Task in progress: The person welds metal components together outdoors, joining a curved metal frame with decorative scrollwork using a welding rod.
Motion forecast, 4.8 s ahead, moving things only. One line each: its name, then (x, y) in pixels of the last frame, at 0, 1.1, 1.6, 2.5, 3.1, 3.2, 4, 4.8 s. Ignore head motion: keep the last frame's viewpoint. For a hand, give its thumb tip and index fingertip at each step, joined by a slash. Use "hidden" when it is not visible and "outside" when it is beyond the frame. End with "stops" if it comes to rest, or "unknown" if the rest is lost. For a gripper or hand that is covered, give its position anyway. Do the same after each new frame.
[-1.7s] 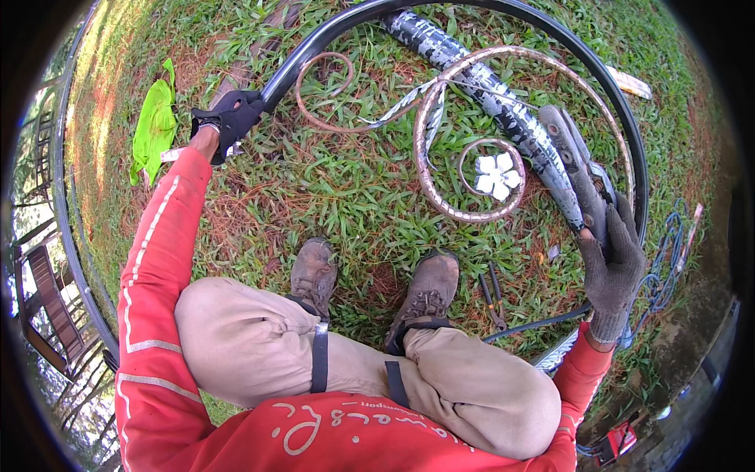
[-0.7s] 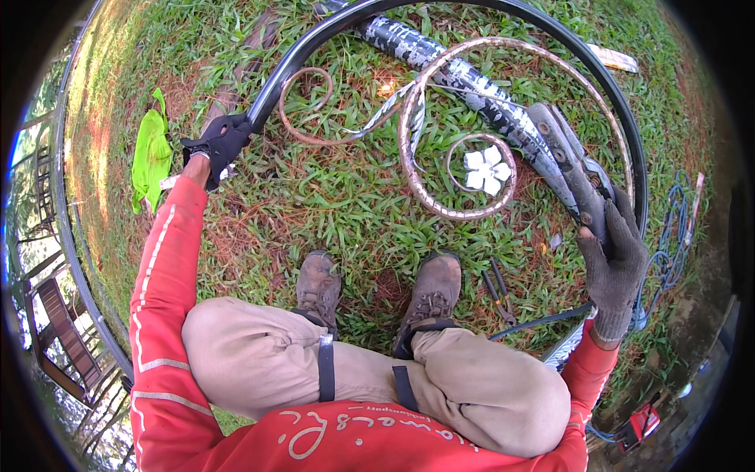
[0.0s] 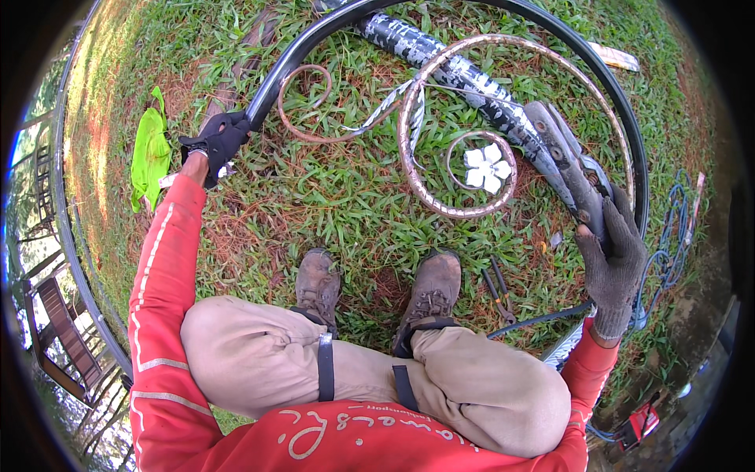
welding electrode holder with rod: (570, 166) (573, 165) (569, 166) (572, 161) (571, 164) (571, 164) (585, 166) (591, 159)
left hand: (249, 123)/(253, 123) (250, 121)/(253, 123) (248, 122)/(253, 120) (248, 122)/(253, 119) (248, 122)/(252, 118) (248, 122)/(252, 118) (249, 121)/(254, 122) (231, 115)/(228, 98)
right hand: (584, 227)/(604, 196) (585, 225)/(604, 197) (581, 226)/(601, 195) (583, 223)/(603, 193) (582, 224)/(603, 194) (582, 224)/(603, 194) (590, 224)/(608, 194) (589, 208)/(593, 189)

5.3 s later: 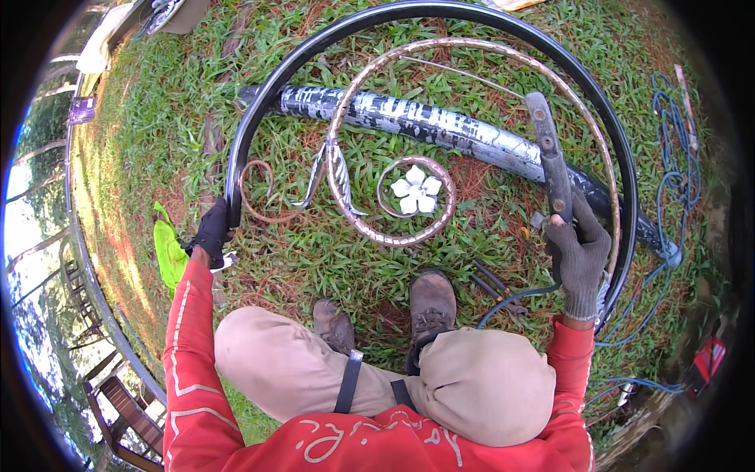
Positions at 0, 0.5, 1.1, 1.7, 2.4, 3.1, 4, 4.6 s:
curved black metal frame with scrollwork and flower: (415, 189) (425, 182) (414, 200) (415, 214) (434, 208) (421, 211) (396, 211) (407, 210)
welding electrode holder with rod: (551, 159) (599, 212) (614, 413) outside (364, 436) (343, 386) (341, 341) (343, 363)
left hand: (226, 194)/(237, 205) (225, 190)/(241, 198) (182, 221)/(182, 202) (155, 245)/(152, 223) (141, 260)/(139, 234) (152, 253)/(144, 231) (160, 237)/(156, 217) (163, 235)/(159, 215)
right hand: (554, 217)/(561, 193) (580, 277)/(597, 247) outside/(614, 470) outside outside outside (321, 458)/(320, 416) outside

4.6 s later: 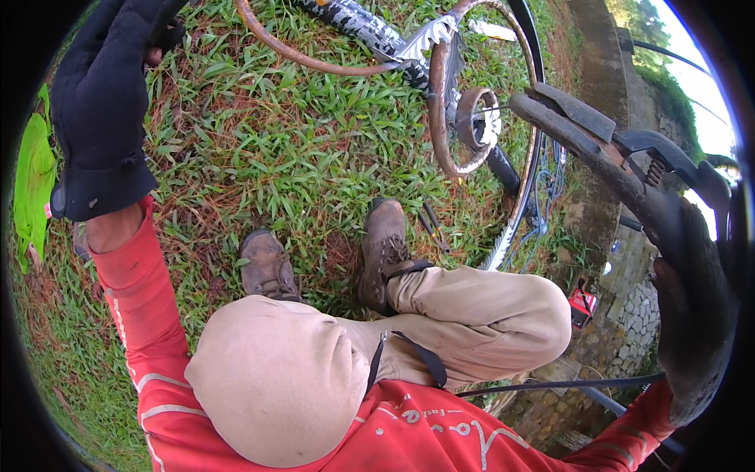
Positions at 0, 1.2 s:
welding electrode holder with rod: (604, 153) (579, 150)
right hand: (683, 257)/(682, 196) (659, 238)/(652, 176)

